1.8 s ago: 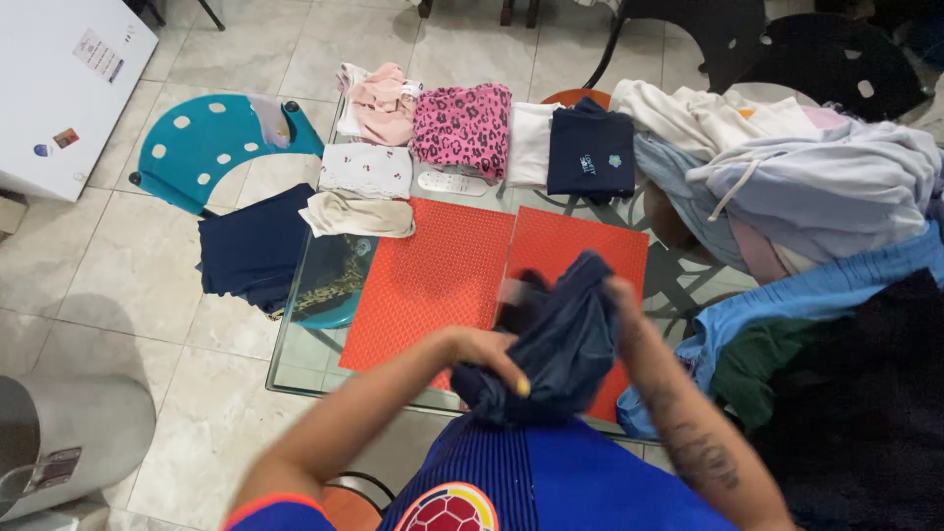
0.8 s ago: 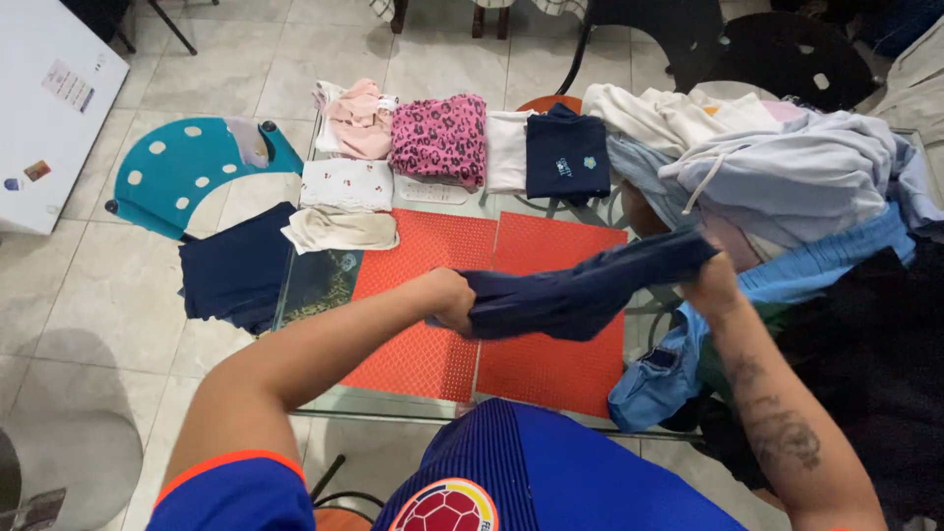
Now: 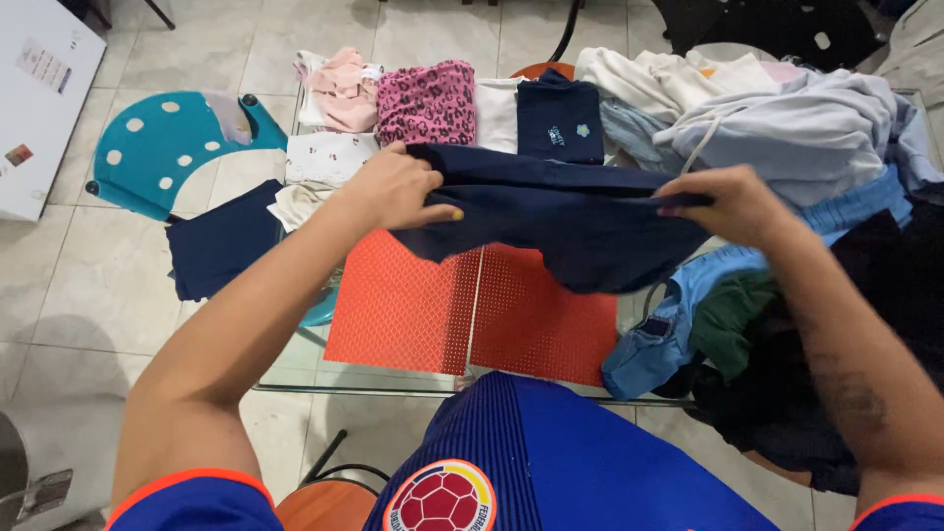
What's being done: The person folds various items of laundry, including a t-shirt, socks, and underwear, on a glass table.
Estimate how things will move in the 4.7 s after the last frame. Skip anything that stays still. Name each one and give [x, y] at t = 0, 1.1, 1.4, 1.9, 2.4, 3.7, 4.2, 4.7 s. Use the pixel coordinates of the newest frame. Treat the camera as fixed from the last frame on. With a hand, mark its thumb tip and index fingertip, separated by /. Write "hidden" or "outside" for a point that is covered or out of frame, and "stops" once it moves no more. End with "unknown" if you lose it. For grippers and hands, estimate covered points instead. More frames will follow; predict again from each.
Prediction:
dark blue boxer briefs: [553, 214] [575, 289] [573, 265] [537, 223] [540, 218] [571, 194] [535, 272] [523, 229]
left hand: [454, 222]/[422, 193] [491, 328]/[496, 337] [471, 278]/[480, 264] [421, 199]/[383, 185] [402, 193]/[384, 166] [563, 206]/[584, 155] [580, 217]/[565, 196] [397, 223]/[425, 210]
right hand: [678, 216]/[654, 196] [670, 193]/[677, 199] [687, 177]/[686, 183] [677, 220]/[709, 201] [680, 212]/[712, 195] [603, 139]/[612, 132] [552, 264]/[573, 195] [609, 277]/[608, 270]

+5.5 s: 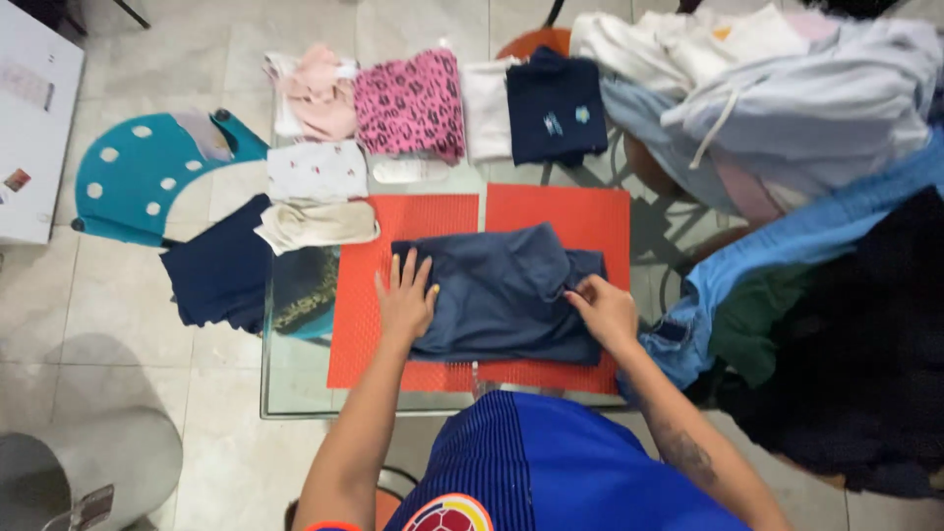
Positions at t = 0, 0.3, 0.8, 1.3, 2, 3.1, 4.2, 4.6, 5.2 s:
left hand: [439, 289]/[428, 259] [435, 285]/[421, 255] [458, 340]/[449, 298] [405, 331]/[406, 321] [550, 287]/[530, 283] [467, 296]/[454, 261] [404, 350]/[407, 335] [452, 336]/[447, 300] [461, 303]/[450, 269]
right hand: [568, 296]/[582, 293] [633, 300]/[633, 302] [575, 313]/[589, 293] [599, 298]/[632, 261] [544, 315]/[566, 289] [580, 262]/[582, 263] [601, 345]/[594, 337] [551, 347]/[543, 311] [574, 292]/[607, 263]

